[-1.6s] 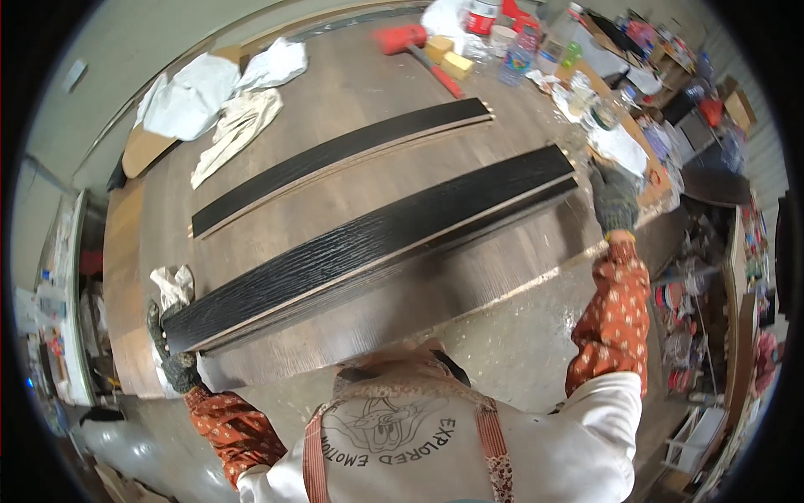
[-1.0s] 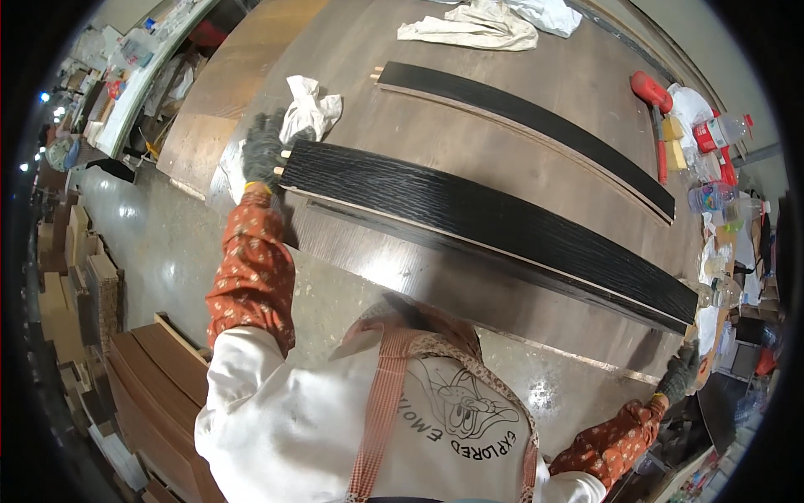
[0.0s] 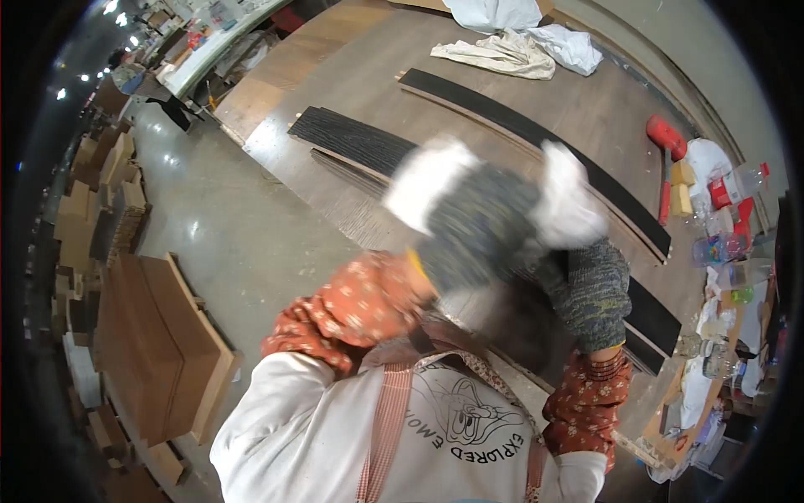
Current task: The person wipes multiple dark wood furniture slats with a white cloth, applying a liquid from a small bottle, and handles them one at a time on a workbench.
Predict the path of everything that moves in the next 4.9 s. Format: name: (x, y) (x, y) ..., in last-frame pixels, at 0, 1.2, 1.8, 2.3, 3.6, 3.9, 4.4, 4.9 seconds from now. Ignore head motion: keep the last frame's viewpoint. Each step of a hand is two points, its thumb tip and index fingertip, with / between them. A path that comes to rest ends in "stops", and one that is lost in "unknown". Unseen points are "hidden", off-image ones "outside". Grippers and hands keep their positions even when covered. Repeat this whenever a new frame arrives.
white wiping cloth: (484, 186) (253, 231) (243, 233) (241, 248) (225, 234) (213, 154) (399, 150) (518, 212)
small clear bottle with white cap: (688, 343) hidden (741, 293) (544, 138) (547, 168) (634, 213) (679, 237) (677, 235)
left hand: (474, 223)/(485, 196) (224, 225)/(219, 206) (242, 236)/(228, 216) (229, 260)/(218, 244) (215, 254)/(200, 238) (233, 194)/(214, 168) (432, 163)/(420, 134) (579, 256)/(574, 229)
right hand: (536, 259)/(557, 220) (693, 360)/(716, 375) (720, 301)/(744, 283) (572, 148)/(541, 78) (576, 175)/(532, 128) (623, 257)/(633, 178) (641, 249)/(690, 218) (639, 250)/(685, 219)

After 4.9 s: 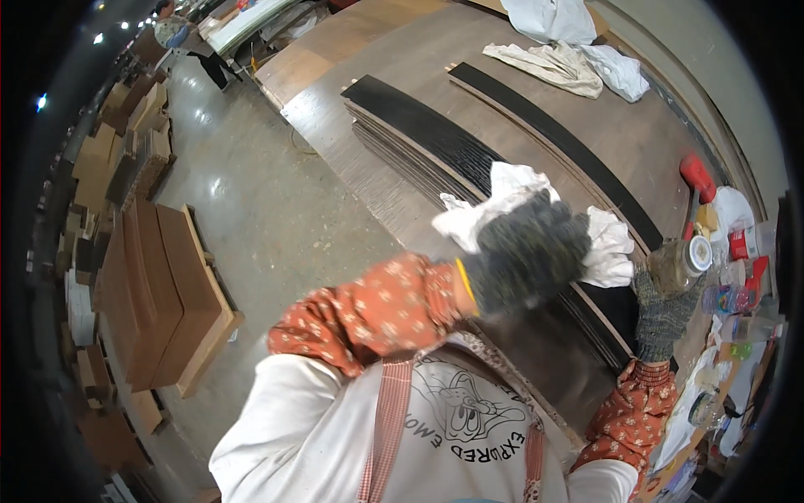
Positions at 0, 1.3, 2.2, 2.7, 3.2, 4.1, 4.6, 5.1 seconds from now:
white wiping cloth: (521, 201) (567, 217) (554, 150) (554, 252) (505, 180) (699, 372) (664, 357) (644, 440)
small clear bottle with white cap: (678, 264) (671, 357) stops
left hand: (573, 255)/(573, 230) (545, 235)/(558, 204) (518, 217)/(547, 172) (446, 144)/(451, 122) (444, 139)/(451, 123) (433, 126)/(440, 116) (429, 123)/(436, 113) (428, 120)/(436, 111)
right hand: (636, 267)/(686, 248) (656, 346)/(679, 346) (484, 220)/(534, 179) (577, 246)/(599, 234) (490, 200)/(525, 180) (717, 380)/(736, 382) (667, 361)/(692, 340) (629, 459)/(643, 449)

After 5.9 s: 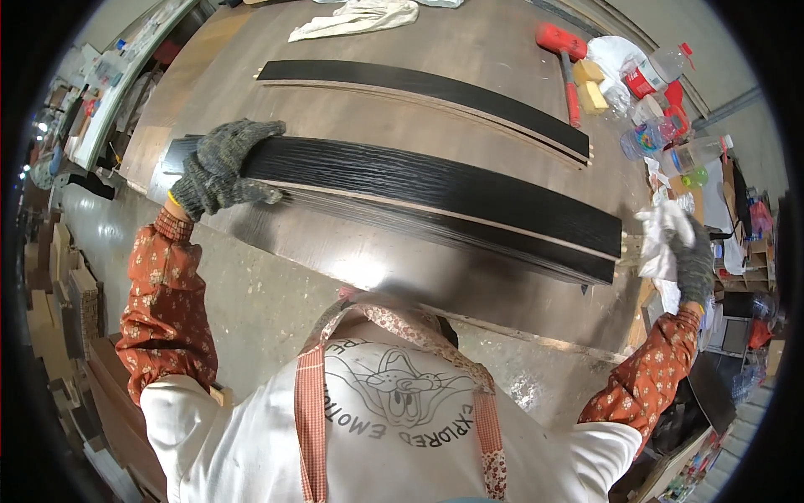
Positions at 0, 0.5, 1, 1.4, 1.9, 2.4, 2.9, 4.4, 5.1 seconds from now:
white wiping cloth: (661, 239) (367, 149) (528, 182) (608, 212) (566, 200) (701, 259) (660, 248) (343, 174) (495, 175)
left hand: (276, 197)/(278, 127) (296, 203)/(299, 125) (299, 209)/(301, 131) (299, 211)/(302, 131) (293, 209)/(294, 130) (279, 208)/(280, 132) (272, 204)/(272, 131) (293, 201)/(293, 125) (291, 214)/(299, 133)
right hand: (673, 232)/(684, 214) (423, 194)/(448, 135) (528, 209)/(531, 182) (606, 241)/(609, 211) (574, 227)/(583, 193) (708, 259)/(723, 251) (669, 262)/(679, 248) (375, 207)/(379, 143) (521, 199)/(545, 178)

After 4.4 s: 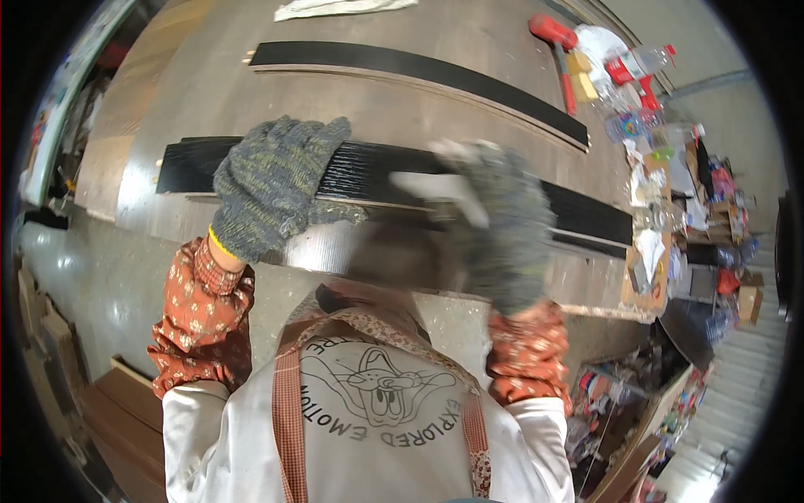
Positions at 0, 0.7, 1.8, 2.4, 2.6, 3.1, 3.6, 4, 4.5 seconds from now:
white wiping cloth: (446, 186) (535, 173) (469, 137) (505, 139) (625, 207) (654, 230) (630, 262) stops
left hand: (346, 207)/(343, 122) (341, 220)/(349, 131) (312, 196)/(345, 128) (332, 206)/(339, 125) (334, 205)/(339, 126) (392, 213)/(394, 123) (385, 212)/(389, 129) (317, 122)/(314, 104) (339, 123)/(320, 112)
right hand: (443, 208)/(459, 151) (555, 193)/(568, 174) (493, 193)/(501, 167) (537, 204)/(539, 177) (623, 227)/(631, 217) (605, 219)/(616, 203) (622, 245)/(640, 237) (555, 278)/(567, 259) (581, 306)/(584, 290)

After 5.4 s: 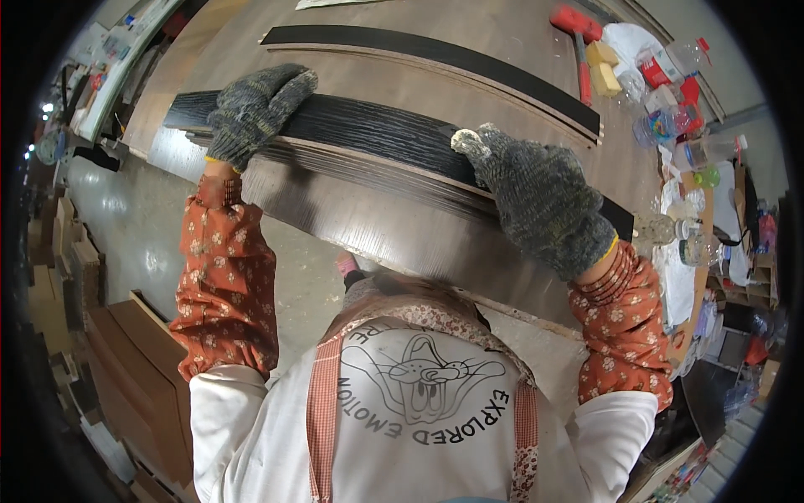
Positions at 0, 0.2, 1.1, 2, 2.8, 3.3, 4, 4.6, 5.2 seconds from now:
white wiping cloth: (637, 281) (637, 281) (637, 281) (637, 281) (637, 281) (637, 281) (637, 281) (637, 281) (698, 287)
dark wood slat: (396, 133) (396, 133) (396, 133) (396, 133) (396, 133) (346, 136) (408, 147) (427, 157) (433, 151)
thin black scraper blade: hidden hidden hidden hidden (504, 116) (511, 118) (625, 303) (553, 274) (553, 274)
left hand: (304, 86)/(302, 74) (305, 83)/(299, 75) (299, 82)/(308, 71) (288, 71)/(301, 55) (431, 121)/(426, 90) (162, 118)/(166, 96) (311, 154)/(343, 76) (298, 155)/(326, 79) (289, 153)/(310, 83)
right hand: (504, 191)/(475, 146) (501, 179)/(470, 148) (432, 159)/(415, 131) (363, 148)/(354, 134) (533, 141)/(526, 119) (543, 144)/(538, 122) (620, 318)/(627, 308) (612, 272)/(663, 271) (713, 301)/(711, 268)

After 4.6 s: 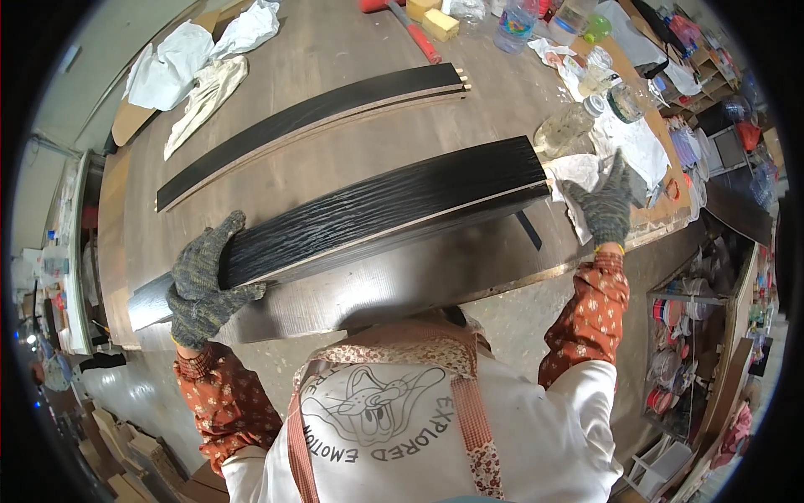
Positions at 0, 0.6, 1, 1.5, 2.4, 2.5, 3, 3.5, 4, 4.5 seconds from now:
white wiping cloth: (578, 182) (650, 156) (570, 90) (542, 111) (582, 102) (554, 82) (542, 149) (446, 286) (487, 218) (544, 198)
dark wood slat: (358, 213) (361, 201) (346, 201) (331, 211) (319, 218) (322, 220) (353, 250) (358, 279) (356, 272) (373, 263)
left hand: (263, 289)/(239, 220) (256, 290)/(230, 228) (254, 283)/(228, 221) (256, 287)/(227, 221) (259, 283)/(227, 214) (254, 292)/(221, 218) (294, 310)/(279, 234) (311, 328)/(298, 259) (307, 321)/(295, 252) (301, 324)/(286, 252)
right hand: (572, 184)/(616, 151) (674, 148)/(655, 120) (570, 86)/(582, 61) (563, 122)/(561, 89) (611, 84)/(617, 74) (574, 81)/(589, 67) (595, 103)/(603, 69) (500, 193)/(509, 171) (501, 175)/(533, 148) (544, 152)/(548, 132)

